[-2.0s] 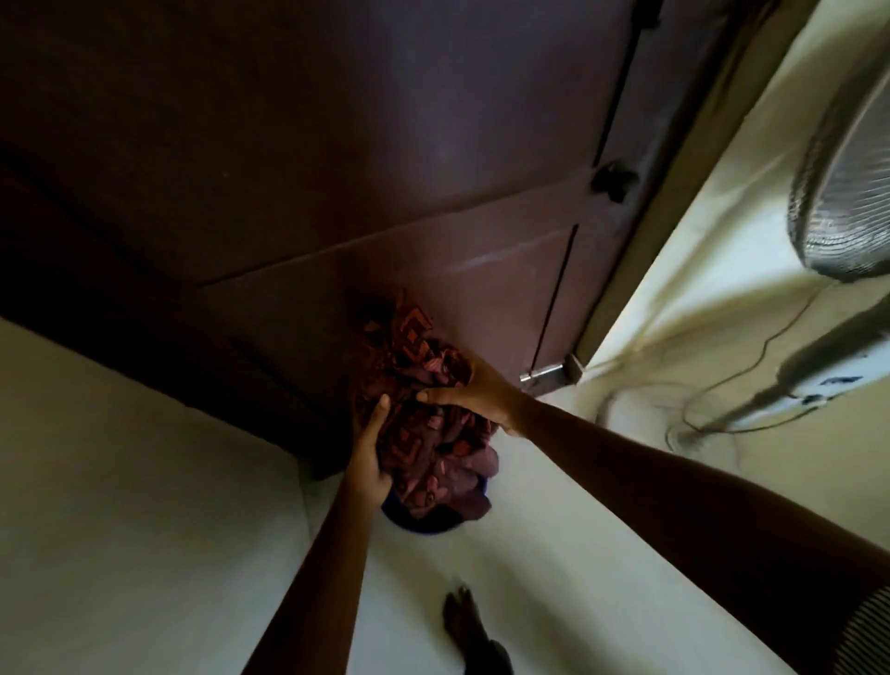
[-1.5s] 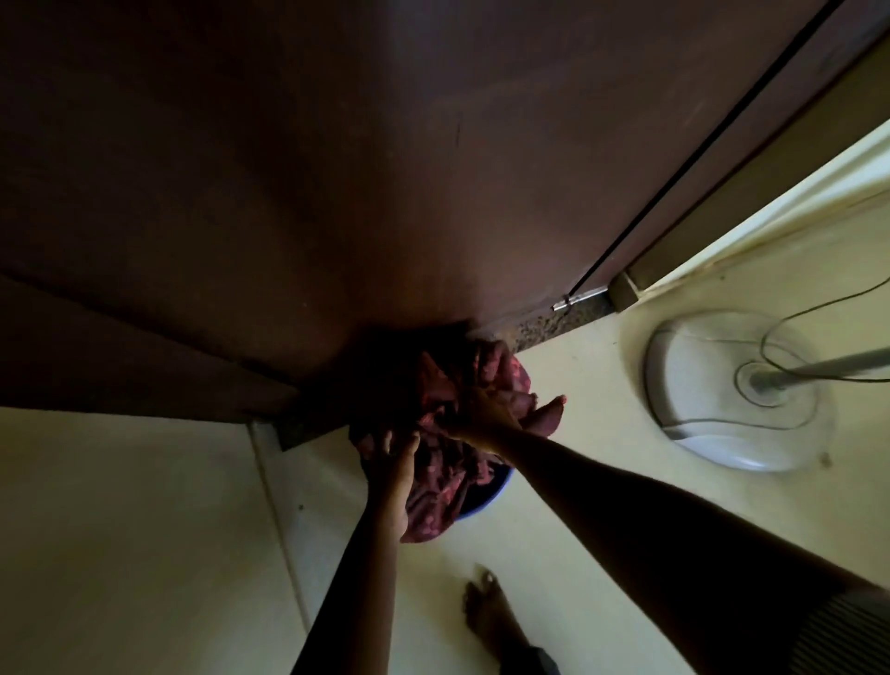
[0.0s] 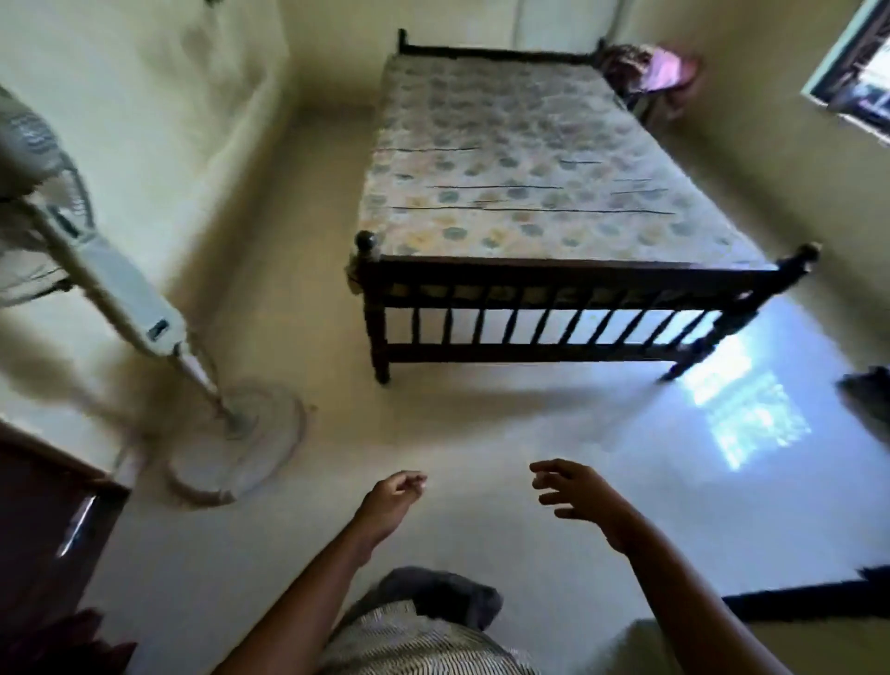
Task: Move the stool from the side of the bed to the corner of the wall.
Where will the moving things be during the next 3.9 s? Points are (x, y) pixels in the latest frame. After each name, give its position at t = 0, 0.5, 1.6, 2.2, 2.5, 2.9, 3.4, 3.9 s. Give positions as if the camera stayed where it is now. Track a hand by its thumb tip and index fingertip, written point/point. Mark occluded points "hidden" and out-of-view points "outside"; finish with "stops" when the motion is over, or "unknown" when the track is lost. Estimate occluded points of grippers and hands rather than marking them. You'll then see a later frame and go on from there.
left hand: (422, 486)/(429, 481) (625, 353)/(622, 359) (886, 235)/outside (859, 171)/(854, 176) (814, 147)/(809, 147) (743, 127)/(737, 129) (720, 72)/(713, 75) (699, 54)/(691, 61)
right hand: (544, 480)/(530, 478) (756, 423)/(745, 420) outside outside (869, 143)/(861, 144) (792, 97)/(785, 99) (750, 59)/(745, 58) (712, 37)/(708, 38)

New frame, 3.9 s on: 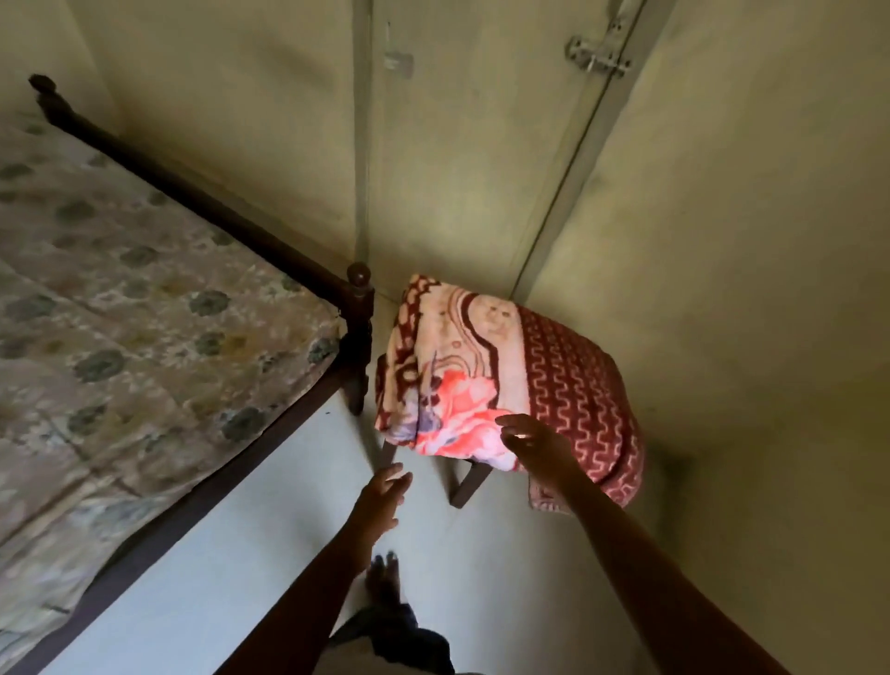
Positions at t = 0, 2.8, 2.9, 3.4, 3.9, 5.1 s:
maroon and pink floral blanket: (508, 390) (295, 229) (276, 239) (209, 275) (149, 308) (138, 320)
dark wooden stool: (452, 470) hidden hidden hidden hidden (456, 421)
left hand: (411, 475)/(406, 467) (161, 206)/(227, 203) unknown
right hand: (505, 439)/(495, 429) (183, 157)/(176, 115) unknown

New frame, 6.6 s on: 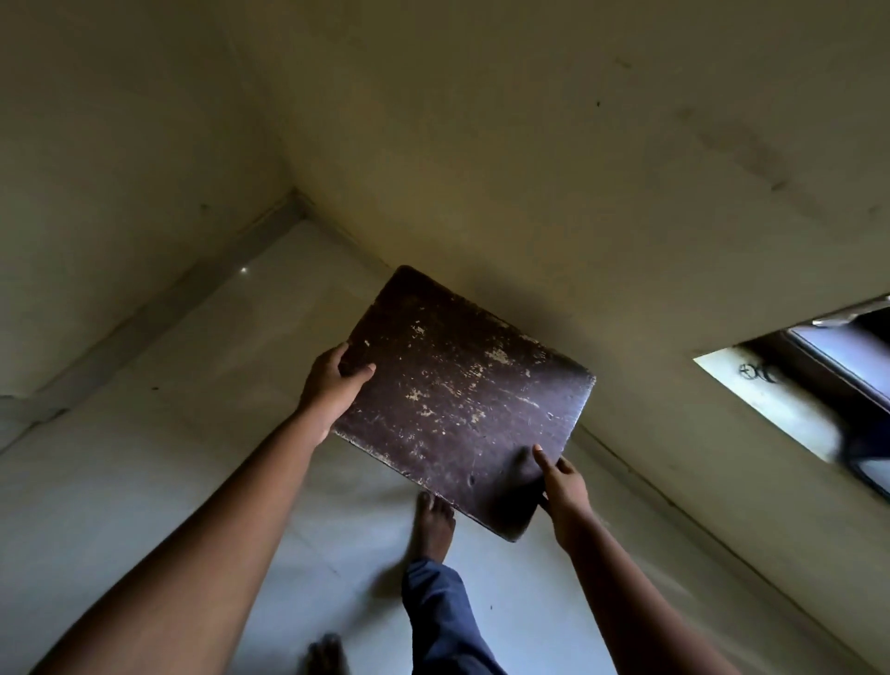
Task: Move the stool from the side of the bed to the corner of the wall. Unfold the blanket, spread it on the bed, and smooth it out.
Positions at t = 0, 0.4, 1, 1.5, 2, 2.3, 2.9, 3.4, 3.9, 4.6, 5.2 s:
dark wooden stool: (459, 401) (452, 383) stops
left hand: (370, 363)/(350, 341) (279, 652)/(289, 613) unknown
right hand: (536, 452)/(535, 455) (480, 626)/(473, 619) outside unknown

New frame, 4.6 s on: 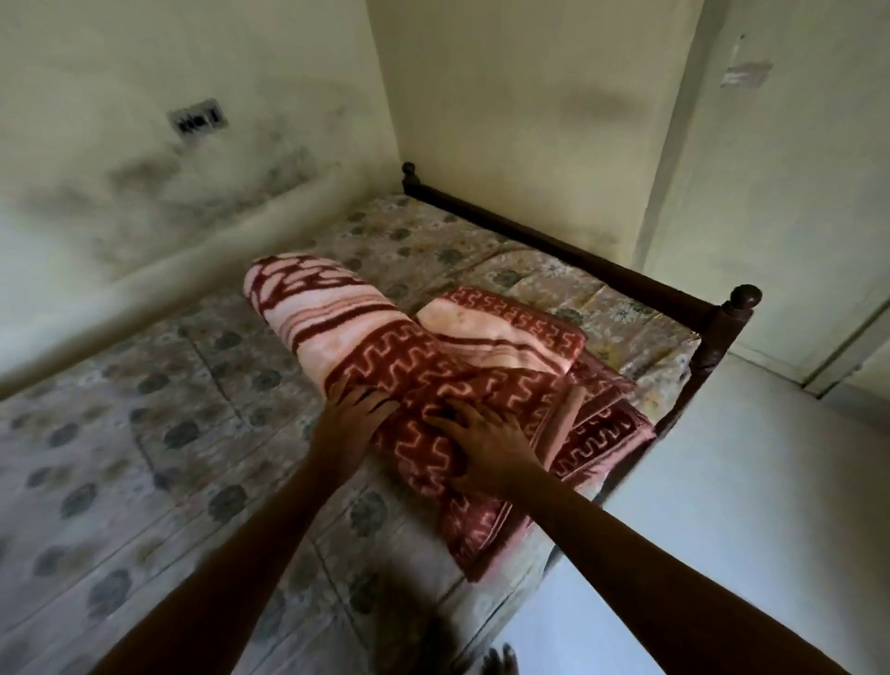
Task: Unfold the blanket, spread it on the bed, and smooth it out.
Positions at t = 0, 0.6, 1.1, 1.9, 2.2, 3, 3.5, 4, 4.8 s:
maroon and pink floral blanket: (452, 390) (409, 459) (409, 459) (375, 480) (279, 587) (206, 642) (202, 614) outside outside
left hand: (375, 440)/(385, 416) (322, 509)/(327, 474) (416, 445)/(433, 409) (303, 496)/(327, 474) outside/(123, 647) outside outside outside outside
right hand: (439, 487)/(419, 417) (368, 520)/(365, 520) (451, 477)/(471, 438) (342, 542)/(360, 478) outside/(133, 672) outside outside outside outside

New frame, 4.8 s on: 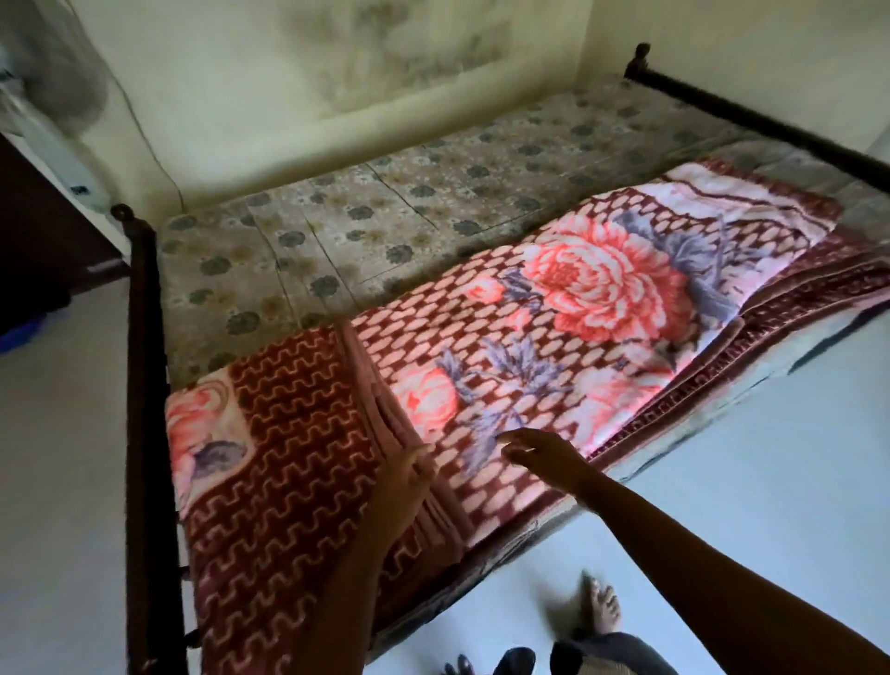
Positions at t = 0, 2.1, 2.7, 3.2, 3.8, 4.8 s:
maroon and pink floral blanket: (501, 376) (782, 180) (751, 204) (763, 192) (773, 189) outside
left hand: (449, 458)/(440, 449) (779, 210)/(777, 216) (786, 200)/(762, 216) (800, 156)/(806, 179) (827, 154)/(817, 144) outside
right hand: (513, 451)/(505, 439) (838, 205)/(811, 193) (810, 201)/(800, 210) (820, 177)/(809, 193) (853, 173)/(839, 170) outside

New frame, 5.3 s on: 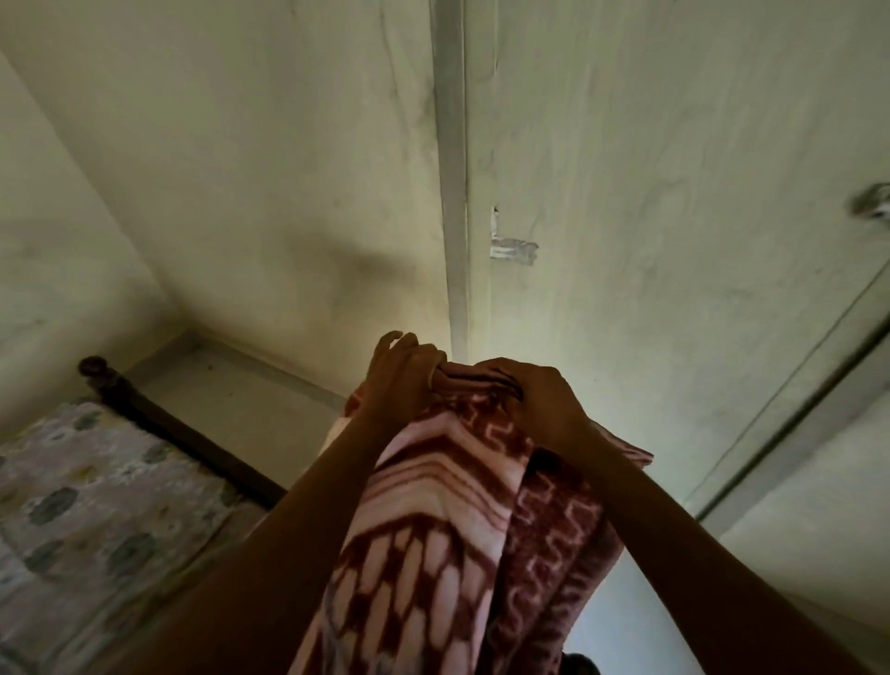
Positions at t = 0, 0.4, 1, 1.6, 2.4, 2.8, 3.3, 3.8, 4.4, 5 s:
maroon and pink floral blanket: (459, 529) outside outside outside outside outside outside outside outside hidden
left hand: (448, 383)/(431, 384) (448, 510)/(428, 473) outside unknown
right hand: (490, 384)/(470, 372) (475, 504)/(473, 478) outside unknown

